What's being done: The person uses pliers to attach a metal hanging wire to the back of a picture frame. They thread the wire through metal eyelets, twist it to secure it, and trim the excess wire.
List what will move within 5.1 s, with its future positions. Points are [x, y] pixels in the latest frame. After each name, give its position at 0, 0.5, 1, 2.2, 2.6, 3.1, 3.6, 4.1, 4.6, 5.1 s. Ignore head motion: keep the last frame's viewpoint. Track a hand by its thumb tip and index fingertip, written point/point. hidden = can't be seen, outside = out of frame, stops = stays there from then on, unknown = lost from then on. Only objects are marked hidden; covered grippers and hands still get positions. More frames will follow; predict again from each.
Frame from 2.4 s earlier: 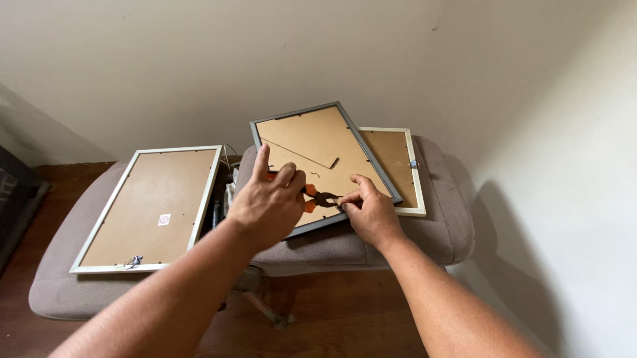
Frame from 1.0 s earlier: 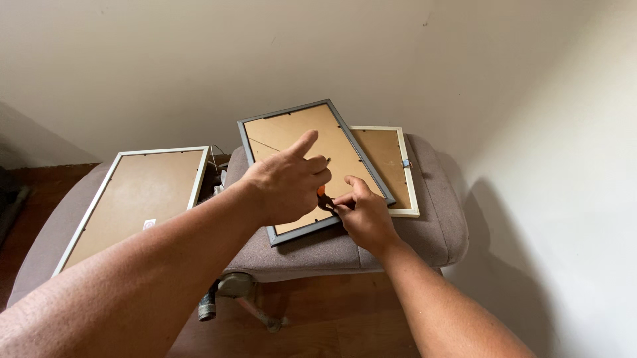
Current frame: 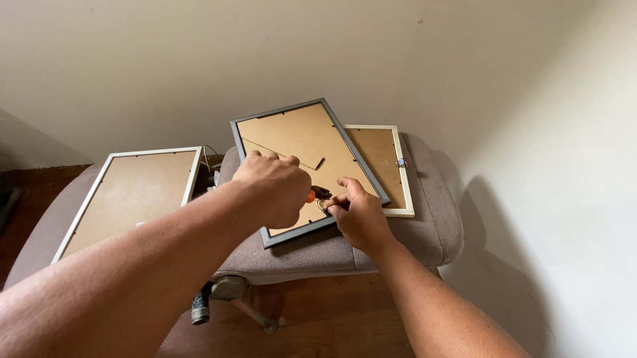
orange-handled pliers: [309, 195] [314, 209] [316, 210] [299, 225] [301, 214] [308, 206] [311, 206] [314, 206] [312, 208] [304, 212]
left hand: [281, 206]/[282, 205] [286, 239]/[287, 222] [283, 243]/[288, 228] [312, 225]/[308, 237] [274, 240]/[280, 226] [287, 227]/[282, 212] [284, 225]/[280, 214] [287, 225]/[280, 206] [293, 221]/[284, 229] [272, 235]/[279, 227]

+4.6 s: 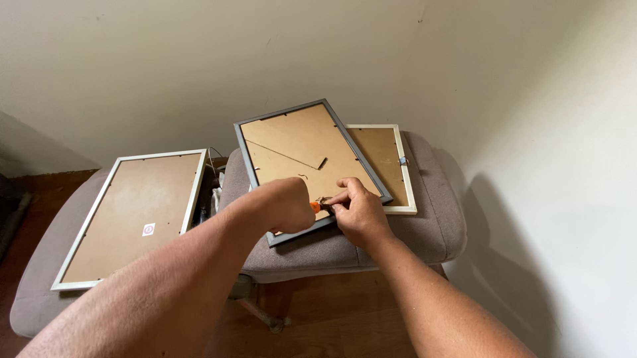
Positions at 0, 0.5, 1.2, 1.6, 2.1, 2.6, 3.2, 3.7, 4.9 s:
orange-handled pliers: [313, 208] [306, 212] [312, 202] [314, 204] [309, 216] [251, 194] [249, 202] hidden [245, 213]
gray picture frame: [312, 167] [312, 167] [312, 167] [312, 167] [312, 167] [309, 168] [321, 163] [354, 127] [302, 98]
metal hanging wire loop: [324, 202] [323, 202] [328, 203] [326, 202] [325, 204] [333, 203] [325, 210] [352, 193] [308, 187]
left hand: [294, 220]/[285, 228] [274, 234]/[281, 226] [291, 210]/[288, 199] [284, 223]/[281, 211] [286, 237]/[284, 237] [273, 209]/[252, 207] [268, 217]/[252, 203] [291, 174]/[291, 183] [250, 156]/[253, 168]
right hand: [335, 205]/[339, 184] [334, 205]/[338, 183] [333, 204]/[337, 185] [336, 205]/[338, 185] [337, 208]/[340, 185] [350, 194]/[375, 168] [380, 166]/[380, 176] [427, 164]/[422, 171] [338, 171]/[361, 152]

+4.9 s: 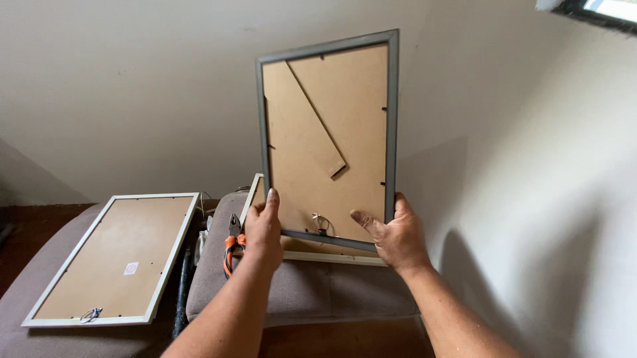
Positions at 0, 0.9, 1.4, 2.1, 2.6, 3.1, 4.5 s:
gray picture frame: [324, 147] [362, 161] [356, 155] [341, 214] stops
metal hanging wire loop: [321, 225] [336, 224] [343, 224] [346, 251] [346, 258] [341, 252] [346, 257]
left hand: [272, 192]/[272, 203] [315, 199]/[314, 190] [307, 194]/[295, 190] [302, 242]/[289, 227] [325, 302]/[334, 239] [327, 285]/[329, 251] [338, 258]/[340, 257]
right hand: [352, 213]/[373, 198] [377, 199]/[398, 192] [369, 202]/[400, 195] [364, 239]/[394, 220] [347, 260]/[349, 253] [346, 255]/[344, 249] [354, 257]/[349, 255]

